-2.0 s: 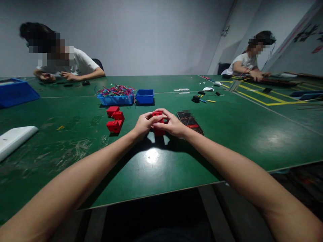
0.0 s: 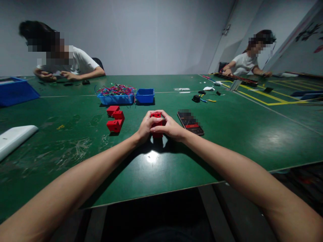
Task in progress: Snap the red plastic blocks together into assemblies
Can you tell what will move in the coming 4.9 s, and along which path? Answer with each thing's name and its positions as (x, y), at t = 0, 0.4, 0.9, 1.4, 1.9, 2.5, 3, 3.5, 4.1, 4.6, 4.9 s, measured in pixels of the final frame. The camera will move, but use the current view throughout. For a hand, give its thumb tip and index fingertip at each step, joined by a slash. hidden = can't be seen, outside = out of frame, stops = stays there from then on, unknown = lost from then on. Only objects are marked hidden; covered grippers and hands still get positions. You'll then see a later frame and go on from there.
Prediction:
red plastic block assembly: (157, 124) (157, 124) (157, 124) (158, 123) (160, 122) (186, 99) (184, 102) stops
red U-shaped plastic housing: (115, 122) (115, 122) (115, 122) (115, 122) (115, 122) (115, 122) (115, 122) (115, 122) (130, 123) (144, 123) (155, 124)
left hand: (160, 119)/(158, 114) (159, 119)/(157, 115) (160, 119)/(159, 114) (162, 118)/(161, 113) (161, 116)/(160, 109) (169, 136)/(169, 128) (168, 137)/(168, 128) (163, 133)/(164, 128) (134, 114)/(125, 111) (142, 116)/(133, 115) (161, 125)/(160, 119)
right hand: (152, 132)/(152, 114) (152, 132)/(152, 115) (152, 130)/(153, 114) (153, 130)/(153, 113) (159, 134)/(156, 109) (178, 106)/(187, 92) (184, 106)/(186, 97) (164, 123)/(159, 121) (155, 131)/(151, 126) (156, 130)/(153, 125) (159, 130)/(157, 126)

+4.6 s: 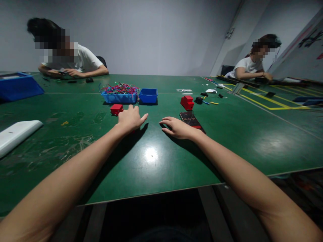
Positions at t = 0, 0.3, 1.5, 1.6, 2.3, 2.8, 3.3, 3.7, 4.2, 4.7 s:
red U-shaped plastic housing: (153, 122) (164, 123) (164, 122) (164, 121) (170, 117) (167, 119) (164, 120) stops
left hand: (149, 115)/(140, 114) (168, 124)/(167, 119) (172, 130)/(166, 124) (168, 128)/(163, 121) (163, 126)/(168, 121) (164, 118)/(163, 120) stops
right hand: (162, 130)/(159, 125) (165, 129)/(162, 126) (170, 117)/(170, 120) (169, 118)/(169, 121) (169, 116)/(169, 117) (167, 119)/(167, 117) (166, 116)/(164, 116) stops

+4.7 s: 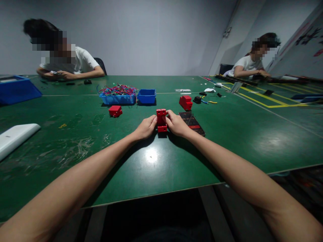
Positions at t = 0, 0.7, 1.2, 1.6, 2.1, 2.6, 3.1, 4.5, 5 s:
left hand: (158, 118)/(160, 123) (158, 118)/(159, 124) (159, 118)/(160, 124) (159, 119)/(160, 124) (158, 118)/(159, 124) (158, 118)/(159, 124) (158, 118)/(159, 124) (159, 115)/(161, 117) (160, 117)/(154, 112)
right hand: (164, 117)/(162, 116) (164, 117)/(162, 116) (164, 117)/(162, 117) (163, 117)/(162, 117) (164, 118)/(162, 117) (163, 119)/(162, 117) (163, 119)/(162, 118) (161, 115)/(161, 118) (170, 107)/(164, 115)

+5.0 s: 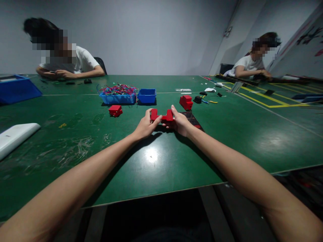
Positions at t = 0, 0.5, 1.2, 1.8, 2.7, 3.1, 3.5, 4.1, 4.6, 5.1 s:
red U-shaped plastic housing: (163, 118) (163, 116) (169, 123) (167, 119) (160, 115) (163, 116) (165, 116) (165, 117) (164, 119) (162, 118)
left hand: (160, 116)/(155, 111) (164, 120)/(157, 109) (171, 133)/(170, 116) (167, 127)/(167, 113) (155, 112)/(155, 112) (160, 114)/(158, 109) (165, 124)/(159, 109) (165, 121)/(159, 111) (167, 124)/(160, 110) (156, 110)/(156, 118)
right hand: (170, 106)/(165, 115) (173, 108)/(166, 116) (166, 112)/(162, 119) (168, 110)/(162, 114) (165, 113)/(165, 116) (170, 109)/(166, 116) (173, 108)/(167, 115) (173, 107)/(165, 116) (170, 109)/(164, 117) (168, 111)/(161, 116)

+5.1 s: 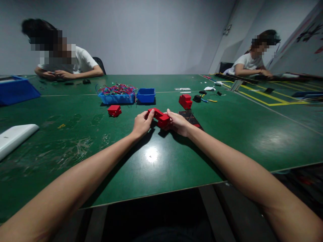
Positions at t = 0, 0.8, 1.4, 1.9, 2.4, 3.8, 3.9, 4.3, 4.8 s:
red U-shaped plastic housing: (160, 118) (158, 118) (160, 113) (155, 120) (161, 122) (162, 120) stops
left hand: (154, 110)/(155, 118) (156, 116)/(155, 124) (156, 113)/(157, 116) (153, 113)/(152, 108) (159, 118)/(159, 109) (158, 118)/(160, 118) stops
right hand: (167, 110)/(160, 116) (157, 120)/(155, 115) (163, 106)/(161, 114) (157, 123)/(155, 120) (159, 121)/(163, 116) (162, 120)/(162, 111) (162, 119)/(162, 111) (160, 118)/(163, 111) (159, 118)/(163, 111)

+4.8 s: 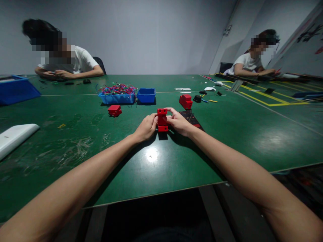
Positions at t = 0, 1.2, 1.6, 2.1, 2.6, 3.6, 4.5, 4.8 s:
small red plastic block: (115, 108) (115, 108) (115, 108) (116, 107) (140, 111) (141, 107) (158, 118) (158, 121)
small red plastic block: (114, 112) (114, 112) (114, 112) (115, 110) (138, 115) (148, 120) hidden hidden
left hand: (158, 118)/(161, 118) (158, 116)/(159, 120) (150, 108)/(148, 114) (121, 108)/(114, 103) (143, 117)/(140, 108) (145, 107)/(140, 108) (153, 110)/(157, 112) (159, 117)/(156, 109)
right hand: (160, 118)/(163, 111) (160, 119)/(163, 111) (159, 124)/(162, 112) stops

